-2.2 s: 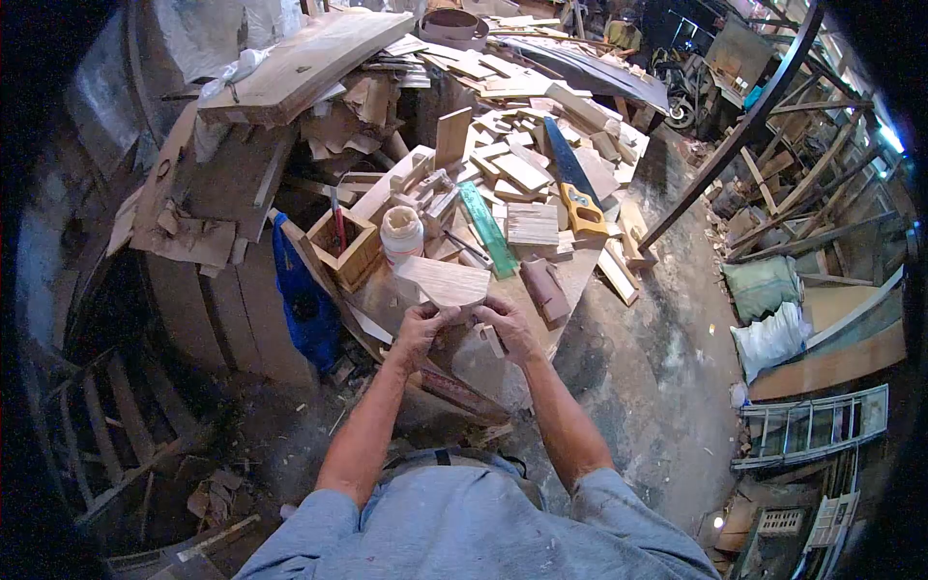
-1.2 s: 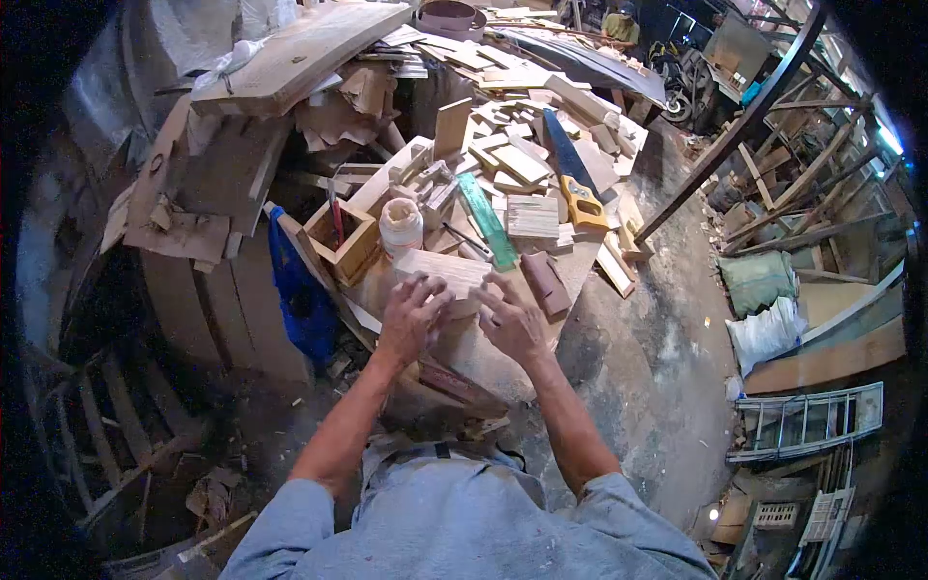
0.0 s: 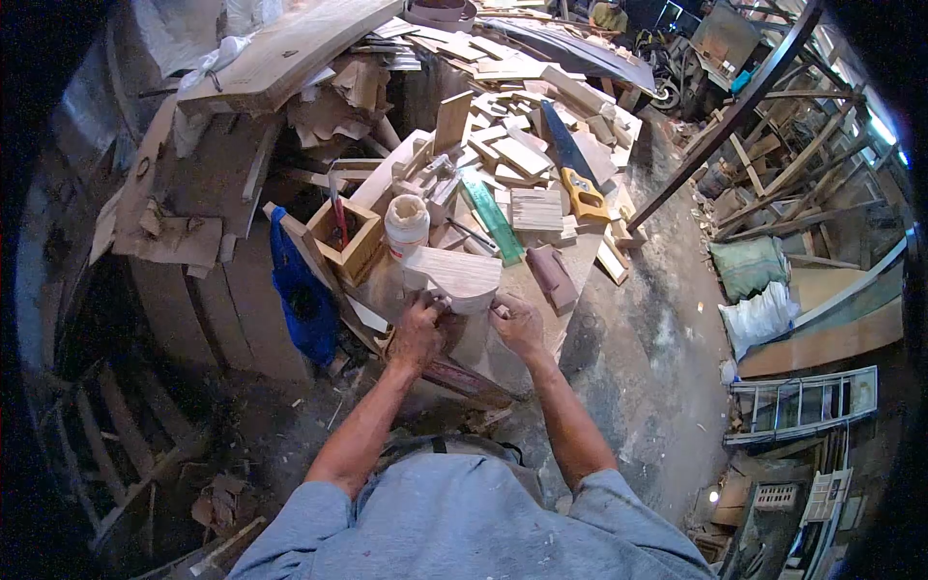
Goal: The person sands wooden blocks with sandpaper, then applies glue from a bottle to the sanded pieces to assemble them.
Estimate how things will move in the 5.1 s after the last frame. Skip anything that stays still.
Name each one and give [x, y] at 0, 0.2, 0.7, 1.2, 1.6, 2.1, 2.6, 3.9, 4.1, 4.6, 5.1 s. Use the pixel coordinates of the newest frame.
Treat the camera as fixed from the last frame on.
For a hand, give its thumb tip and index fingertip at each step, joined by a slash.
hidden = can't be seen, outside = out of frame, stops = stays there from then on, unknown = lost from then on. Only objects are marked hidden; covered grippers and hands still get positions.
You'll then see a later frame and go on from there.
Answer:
left hand: [445, 320]/[445, 304] [449, 320]/[447, 303] [451, 318]/[448, 305] [451, 321]/[448, 307] [450, 322]/[448, 310] [452, 320]/[449, 310] [448, 318]/[447, 306] [461, 307]/[448, 304] [461, 305]/[448, 309] [413, 316]/[409, 318] [412, 334]/[418, 322]
right hand: [492, 311]/[493, 302] [490, 312]/[493, 304] [491, 311]/[490, 301] [493, 311]/[494, 302] [490, 313]/[491, 300] [492, 310]/[494, 299] [490, 312]/[495, 304] [492, 315]/[492, 294] [492, 317]/[492, 295] [530, 312]/[522, 315] [444, 344]/[449, 332]

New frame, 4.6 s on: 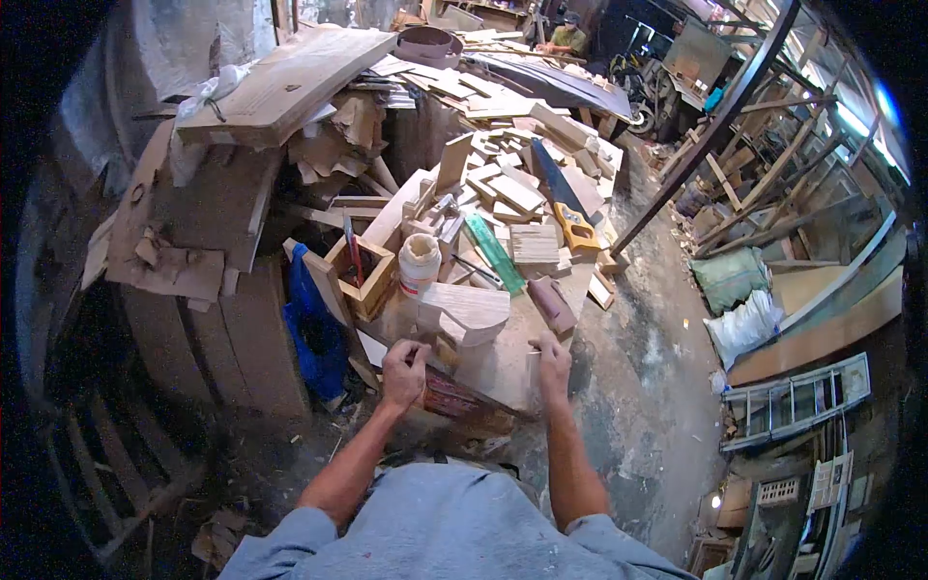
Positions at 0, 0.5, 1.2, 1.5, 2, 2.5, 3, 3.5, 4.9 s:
small rectangular wooden block: [441, 354] [441, 363] [445, 343] [449, 341] [451, 334] stops
left hand: [432, 347]/[426, 350] [430, 364]/[434, 354] [426, 334]/[429, 321] stops
right hand: [537, 339]/[529, 342] [461, 373]/[464, 362] [445, 358]/[463, 349] [443, 358]/[465, 352] [440, 358]/[463, 349] stops

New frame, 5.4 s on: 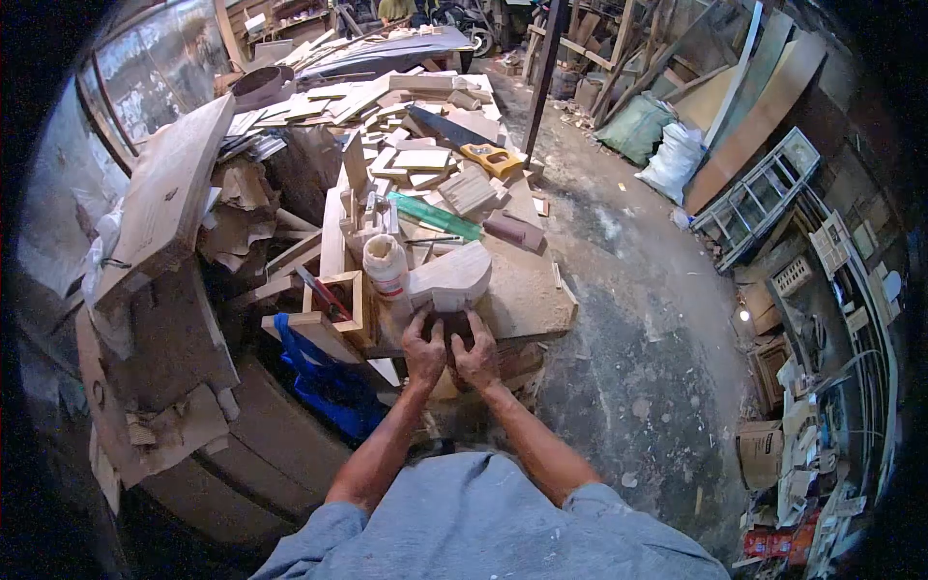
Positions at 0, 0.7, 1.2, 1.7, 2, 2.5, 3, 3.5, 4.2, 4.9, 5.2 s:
right hand: [455, 336]/[469, 311] [460, 335]/[469, 311] [458, 336]/[469, 309] [461, 338]/[472, 307] [467, 340]/[467, 322] [469, 323]/[473, 311] [468, 322]/[475, 308] [464, 321]/[472, 307] stops

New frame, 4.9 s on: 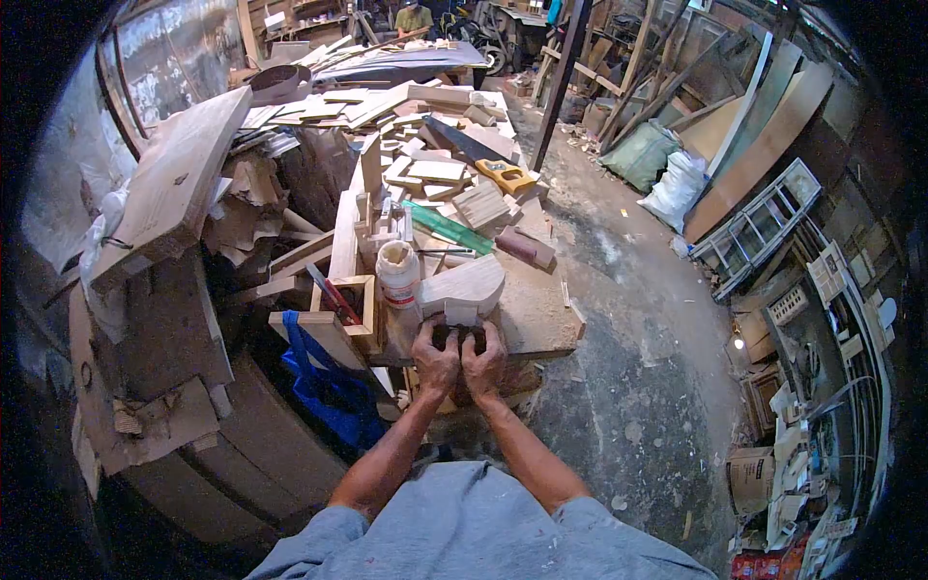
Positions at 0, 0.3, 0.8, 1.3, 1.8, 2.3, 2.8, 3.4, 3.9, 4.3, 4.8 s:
small rectangular wooden block: [460, 315] [460, 312] [460, 311] [460, 312] [460, 313] [460, 311] [461, 313] [460, 313] [459, 321] [469, 343] [465, 333]
left hand: [452, 333]/[445, 320] [452, 332]/[444, 317] [452, 332]/[445, 318] [448, 332]/[442, 315] [453, 332]/[445, 317] [470, 332]/[443, 321] [479, 321]/[454, 319] [480, 329]/[448, 323] [473, 343]/[443, 329] [463, 349]/[453, 335] [453, 339]/[442, 330]
right hand: [470, 334]/[480, 322] [468, 334]/[481, 321] [470, 334]/[482, 321] [469, 338]/[481, 323] [473, 337]/[485, 322] [515, 337]/[518, 324] [571, 335]/[569, 322] [569, 319]/[565, 307] [533, 331]/[527, 314] [488, 348]/[484, 338] [477, 339]/[482, 324]

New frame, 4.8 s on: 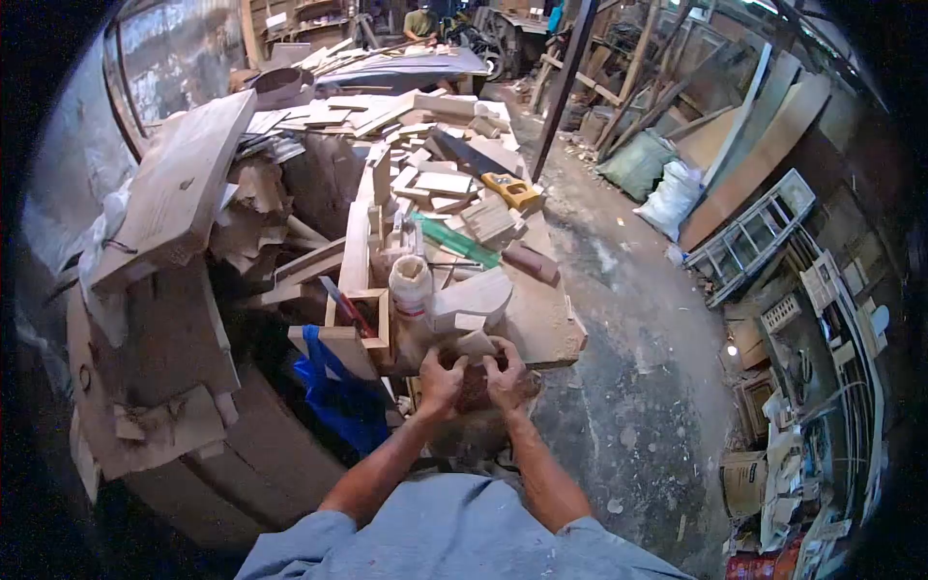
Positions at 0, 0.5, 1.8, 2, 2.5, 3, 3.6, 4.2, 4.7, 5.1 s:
small rectangular wooden block: [476, 345] [473, 327] [470, 322] [470, 322] [470, 324] [471, 322] [470, 324] [468, 323] [468, 327] [528, 335]
left hand: [465, 351]/[454, 343] [467, 341]/[458, 330] [466, 341]/[456, 330] [468, 341]/[458, 329] [467, 342]/[457, 330] [466, 343]/[456, 330] [465, 344]/[455, 332] [464, 345]/[457, 331] [462, 343]/[454, 333] [486, 347]/[485, 339]
right hand: [487, 351]/[492, 336] [486, 339]/[493, 327] [484, 328]/[490, 326] [485, 326]/[491, 325] [486, 326]/[492, 326] [484, 332]/[491, 326] [486, 352]/[488, 335] [482, 353]/[487, 335] [479, 348]/[488, 336] [534, 333]/[542, 317]

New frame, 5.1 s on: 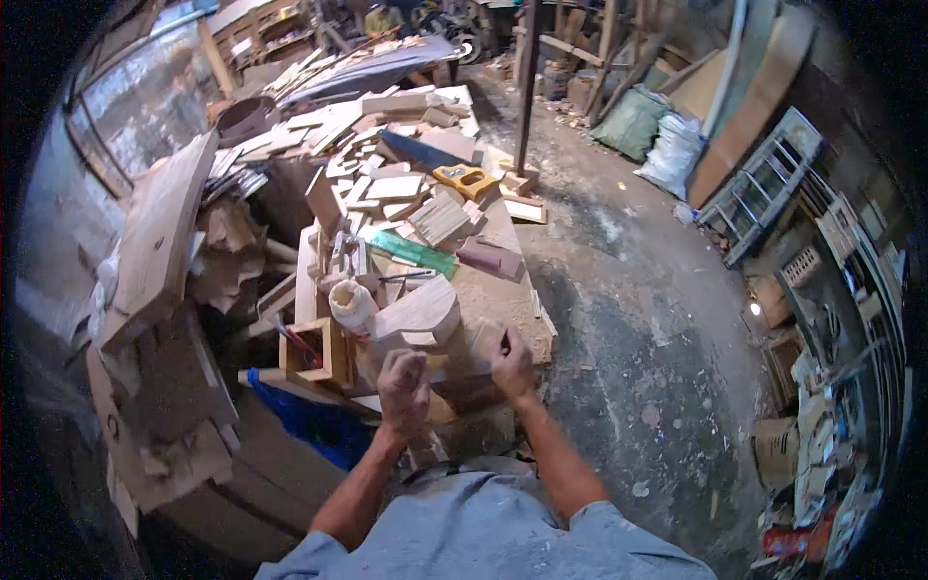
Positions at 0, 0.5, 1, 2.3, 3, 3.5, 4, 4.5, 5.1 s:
small rectangular wooden block: [489, 342] [496, 314] stops
left hand: [425, 368]/[422, 360] [409, 346]/[411, 313] [415, 341]/[417, 305] [414, 345]/[421, 304] [414, 346]/[421, 304] [416, 348]/[422, 304] [418, 348]/[421, 304] [418, 349]/[421, 305] [402, 388]/[389, 375]
right hand: [490, 341]/[500, 321] [451, 346]/[476, 300] [430, 347]/[468, 304] [457, 332]/[464, 307] [460, 335]/[464, 309] [440, 339]/[464, 309] [446, 337]/[463, 308] [457, 338]/[463, 310] [518, 305]/[521, 277]

